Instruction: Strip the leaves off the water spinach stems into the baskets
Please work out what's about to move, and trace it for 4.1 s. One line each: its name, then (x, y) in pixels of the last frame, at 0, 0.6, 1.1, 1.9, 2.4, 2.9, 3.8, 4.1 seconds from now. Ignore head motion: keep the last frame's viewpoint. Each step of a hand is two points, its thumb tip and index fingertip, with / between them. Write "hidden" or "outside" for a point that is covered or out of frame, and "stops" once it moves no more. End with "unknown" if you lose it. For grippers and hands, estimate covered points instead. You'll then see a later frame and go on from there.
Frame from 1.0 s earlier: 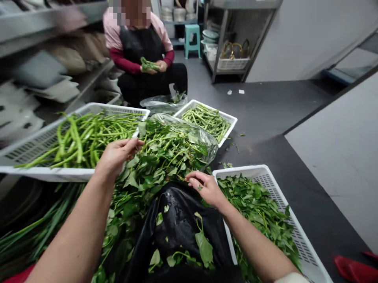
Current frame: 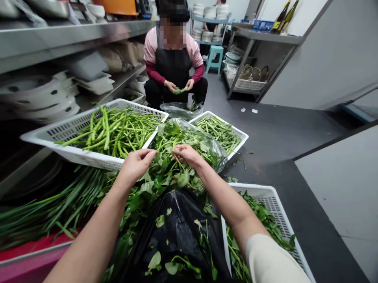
curved water spinach stem: (176, 160) (165, 181) (187, 193) (183, 202) (182, 185) (191, 180) (191, 183) (185, 189)
left hand: (158, 154)/(160, 157) (165, 174)/(165, 174) (190, 188)/(187, 193) (186, 184)/(186, 191) (183, 176)/(181, 180) (165, 177)/(161, 178) (173, 181)/(175, 194) (173, 174)/(171, 184)
right hand: (168, 151)/(174, 156) (189, 174)/(192, 180) (191, 199)/(193, 203) (187, 214)/(190, 224) (180, 196)/(180, 207) (196, 199)/(194, 210) (195, 202)/(195, 215) (192, 207)/(193, 221)

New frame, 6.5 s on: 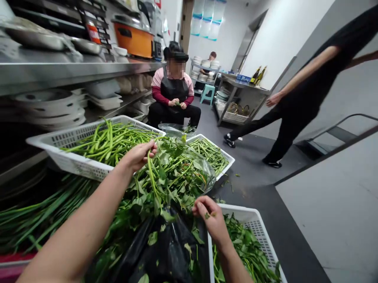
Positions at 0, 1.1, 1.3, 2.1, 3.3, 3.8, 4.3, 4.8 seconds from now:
water spinach stem: hidden (176, 190) (179, 189) (195, 197) (175, 204) (168, 200) (109, 155) (109, 155)
right hand: (197, 202)/(194, 209) (180, 194)/(180, 199) (182, 199)/(183, 207) (199, 214)/(201, 224) (177, 193)/(176, 198) (185, 177)/(182, 179) (183, 196)/(184, 195) (166, 164)/(166, 171)

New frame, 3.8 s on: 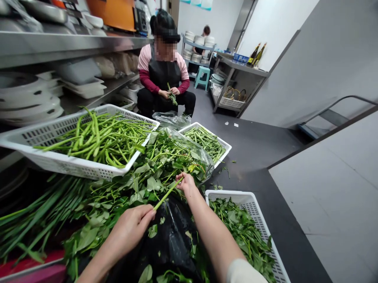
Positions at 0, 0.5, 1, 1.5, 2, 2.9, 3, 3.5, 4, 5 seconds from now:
water spinach stem: (167, 195) (92, 153) stops
leafy water spinach stem: hidden hidden (168, 180) (181, 198) (181, 173) (193, 192) (193, 194) (191, 193) (193, 191) (194, 211)
water spinach leaf sprig: hidden hidden hidden hidden (203, 233) (221, 243) (227, 240) hidden hidden hidden
right hand: (182, 169)/(180, 171) (182, 188)/(183, 187) (162, 158)/(162, 165) (186, 191)/(181, 205) (198, 201)/(201, 208) (226, 210)/(228, 211) (228, 217)/(228, 211) (199, 234)/(191, 236) (193, 223)/(192, 232) (208, 191)/(206, 200)

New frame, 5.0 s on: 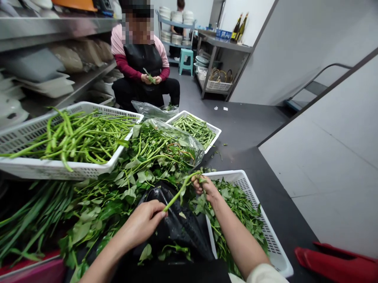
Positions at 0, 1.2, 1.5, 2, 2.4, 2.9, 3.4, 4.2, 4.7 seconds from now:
leafy water spinach stem: (179, 193) (112, 157) (114, 140) hidden hidden hidden hidden hidden hidden
long thick water spinach stem: hidden hidden hidden (139, 124) (120, 172) (132, 171) (127, 155) (147, 167) (153, 172)
left hand: (164, 213)/(165, 223) (105, 176)/(108, 178) (123, 142)/(119, 141) (137, 133)/(135, 137) (110, 130)/(103, 134) (114, 138)/(109, 142) (118, 143)/(113, 149) (140, 161)/(134, 165) (156, 164)/(152, 168)
right hand: (192, 174)/(191, 183) (185, 181)/(186, 184) (187, 204)/(187, 208) (188, 182)/(185, 184) (181, 174)/(175, 176) (147, 200)/(149, 198) (171, 196)/(171, 199) (189, 177)/(190, 183) (184, 191)/(187, 193)

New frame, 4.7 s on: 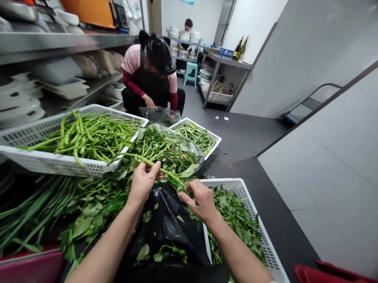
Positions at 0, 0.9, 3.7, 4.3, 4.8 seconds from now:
long thick water spinach stem: (158, 169) (162, 201) (89, 143) (85, 157) (85, 157)
left hand: (162, 161)/(157, 166) (172, 183)/(166, 190) (83, 157)/(78, 161) (147, 146)/(146, 148) (137, 134)/(138, 136)
right hand: (185, 189)/(188, 192) (166, 196)/(166, 198) (183, 197)/(184, 193) (184, 194)/(183, 197) (190, 160)/(187, 163)

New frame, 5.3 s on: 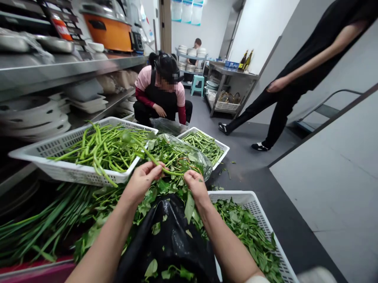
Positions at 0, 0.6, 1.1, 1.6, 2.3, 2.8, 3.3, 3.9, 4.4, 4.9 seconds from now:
branched water spinach stem: (155, 161) (165, 164) (177, 180) (187, 183) (189, 190) (180, 194) (179, 202) (127, 154) hidden hidden
water spinach leaf sprig: (190, 204) (205, 230) (217, 233) hidden hidden hidden hidden hidden hidden hidden
left hand: (166, 164)/(165, 166) (178, 175)/(179, 176) (188, 189)/(189, 187) (187, 201)/(193, 195) (180, 203)/(186, 198) (175, 207)/(175, 198) (176, 212)/(175, 212) (125, 165)/(122, 164) (182, 178)/(181, 179) (167, 207)/(168, 208)
right hand: (182, 175)/(185, 182) (176, 181)/(178, 189) (215, 203)/(215, 201) (188, 200)/(189, 206) (195, 188)/(194, 193) (195, 185)/(197, 193) (185, 182)/(186, 191) (191, 207)/(191, 207) (183, 195)/(183, 202) (169, 184)/(168, 189)

